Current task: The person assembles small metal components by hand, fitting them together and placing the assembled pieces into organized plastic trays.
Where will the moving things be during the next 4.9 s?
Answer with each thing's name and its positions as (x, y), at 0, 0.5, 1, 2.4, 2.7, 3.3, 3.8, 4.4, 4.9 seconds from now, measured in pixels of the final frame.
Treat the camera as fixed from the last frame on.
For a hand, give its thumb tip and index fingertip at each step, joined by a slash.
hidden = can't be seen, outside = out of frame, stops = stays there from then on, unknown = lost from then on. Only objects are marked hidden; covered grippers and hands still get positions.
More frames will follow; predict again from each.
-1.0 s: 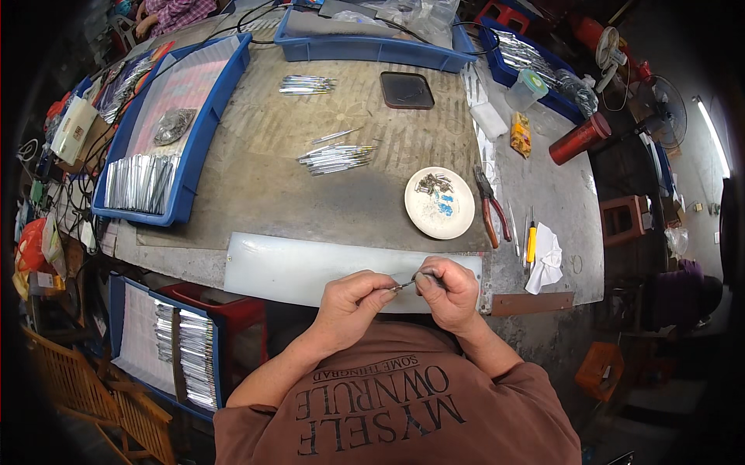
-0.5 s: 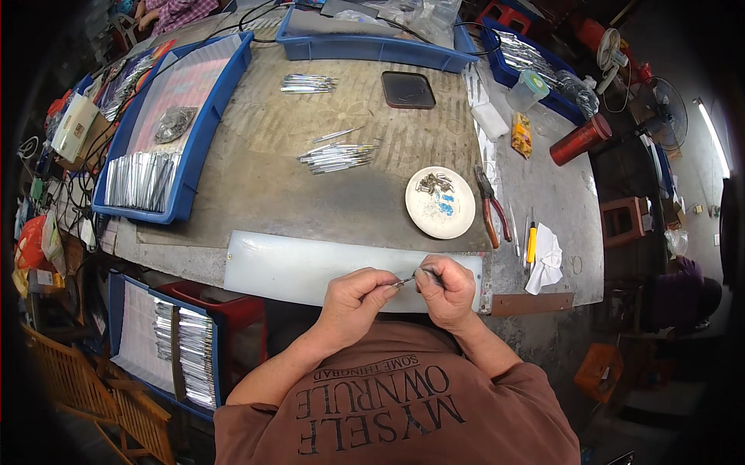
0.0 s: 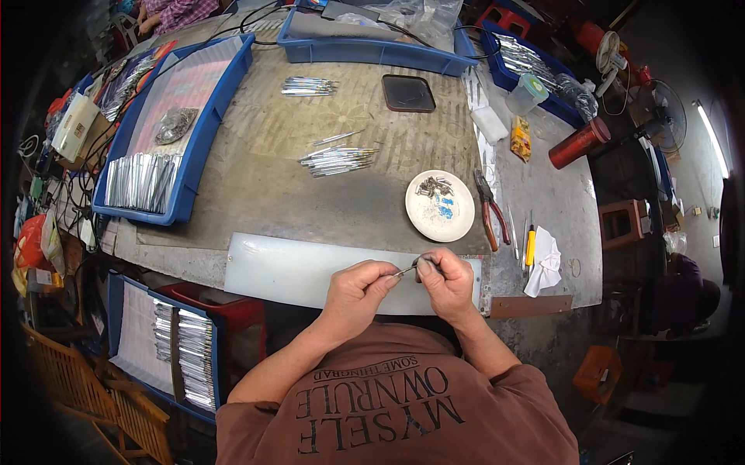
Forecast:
small metal tip piece: hidden hidden hidden hidden (427, 237) (421, 247) (409, 261) (404, 265) (401, 269)
right hand: (415, 266)/(421, 267) (419, 257)/(423, 259) (440, 201)/(440, 194) (436, 247)/(438, 237) (431, 244)/(434, 236) (423, 252)/(424, 247) (413, 258)/(413, 253) (410, 263)/(409, 258) (402, 269)/(406, 262)

